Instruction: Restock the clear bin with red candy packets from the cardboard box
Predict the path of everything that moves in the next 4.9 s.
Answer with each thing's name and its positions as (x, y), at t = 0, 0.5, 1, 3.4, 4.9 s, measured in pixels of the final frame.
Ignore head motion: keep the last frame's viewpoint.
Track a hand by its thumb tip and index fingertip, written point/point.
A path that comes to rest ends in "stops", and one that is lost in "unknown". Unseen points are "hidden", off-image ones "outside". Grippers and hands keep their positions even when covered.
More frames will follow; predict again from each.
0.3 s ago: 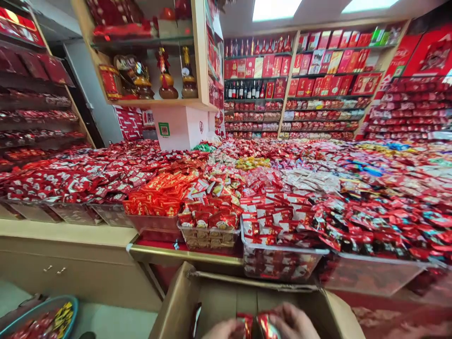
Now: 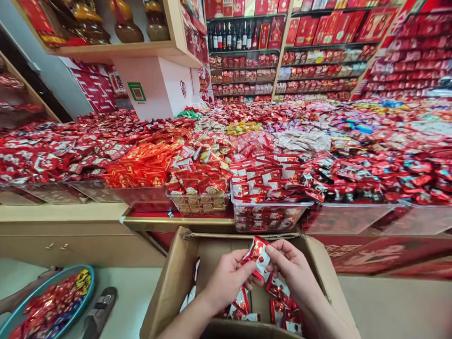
red and white candy packet: (257, 257) (259, 252) (255, 255) (282, 133) hidden
left hand: (260, 261)/(265, 256) (255, 255)/(251, 242) (255, 256)/(250, 244) (273, 151)/(270, 156) (280, 145)/(276, 156)
right hand: (268, 247)/(270, 253) (269, 241)/(269, 246) (266, 251)/(264, 248) (281, 136)/(285, 139) (278, 146)/(281, 150)

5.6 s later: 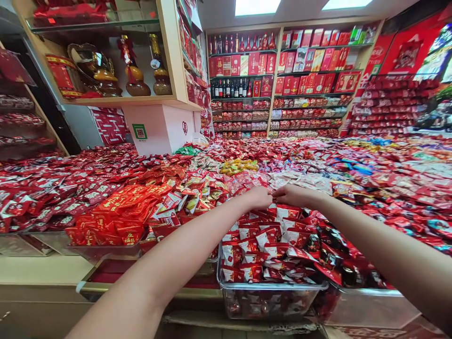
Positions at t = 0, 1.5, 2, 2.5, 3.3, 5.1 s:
left hand: (271, 198)/(271, 204) outside unknown
right hand: (278, 200)/(274, 204) (324, 300)/(308, 282) unknown

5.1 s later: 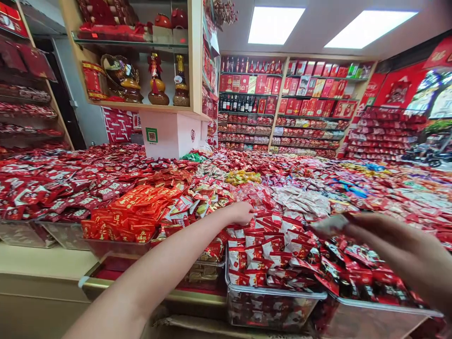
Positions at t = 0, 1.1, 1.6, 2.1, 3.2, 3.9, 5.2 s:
red and white candy packet: hidden hidden hidden hidden outside outside (282, 277)
left hand: (254, 216)/(255, 218) (265, 214)/(267, 213) (273, 209)/(275, 209) outside outside outside (239, 254)/(243, 254)

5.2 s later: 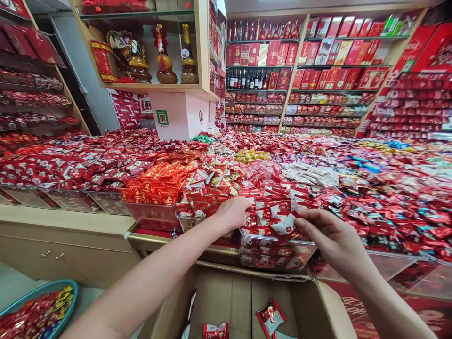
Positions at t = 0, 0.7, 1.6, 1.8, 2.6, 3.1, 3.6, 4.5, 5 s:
red and white candy packet: (285, 224) (266, 209) hidden hidden hidden hidden hidden hidden hidden
left hand: (248, 213)/(251, 214) (255, 208)/(259, 207) (247, 212)/(248, 215) (246, 212)/(248, 215) (263, 201)/(261, 202) (258, 212)/(256, 212) (224, 314)/(229, 310) (242, 212)/(247, 214) (241, 209)/(249, 214)
right hand: (299, 224)/(297, 220) (276, 201)/(272, 203) (286, 193)/(282, 195) (288, 196)/(283, 198) (285, 195)/(285, 197) (270, 206)/(269, 207) (286, 328)/(284, 338) (278, 200)/(275, 204) (266, 198)/(263, 203)

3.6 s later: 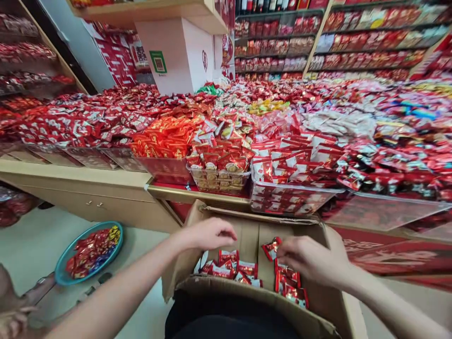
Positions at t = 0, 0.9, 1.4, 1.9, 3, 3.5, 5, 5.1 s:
bunch of red and white candy packets: hidden hidden hidden hidden (302, 131) (272, 130) (309, 151) (318, 164)
red and white candy packet: hidden hidden hidden hidden (337, 117) (321, 125) (326, 126) (306, 133)
left hand: (233, 240)/(237, 238) (252, 158)/(257, 160) (251, 158)/(258, 163) (268, 143)/(271, 146) (306, 121)/(301, 128) (276, 120)/(271, 125) (313, 142)/(306, 109) (323, 154)/(316, 122)
right hand: (287, 250)/(284, 257) (295, 142)/(290, 148) (280, 145)/(275, 152) (296, 138)/(292, 142) (353, 112)/(349, 117) (334, 113)/(329, 119) (335, 121)/(330, 127) (321, 127)/(316, 136)

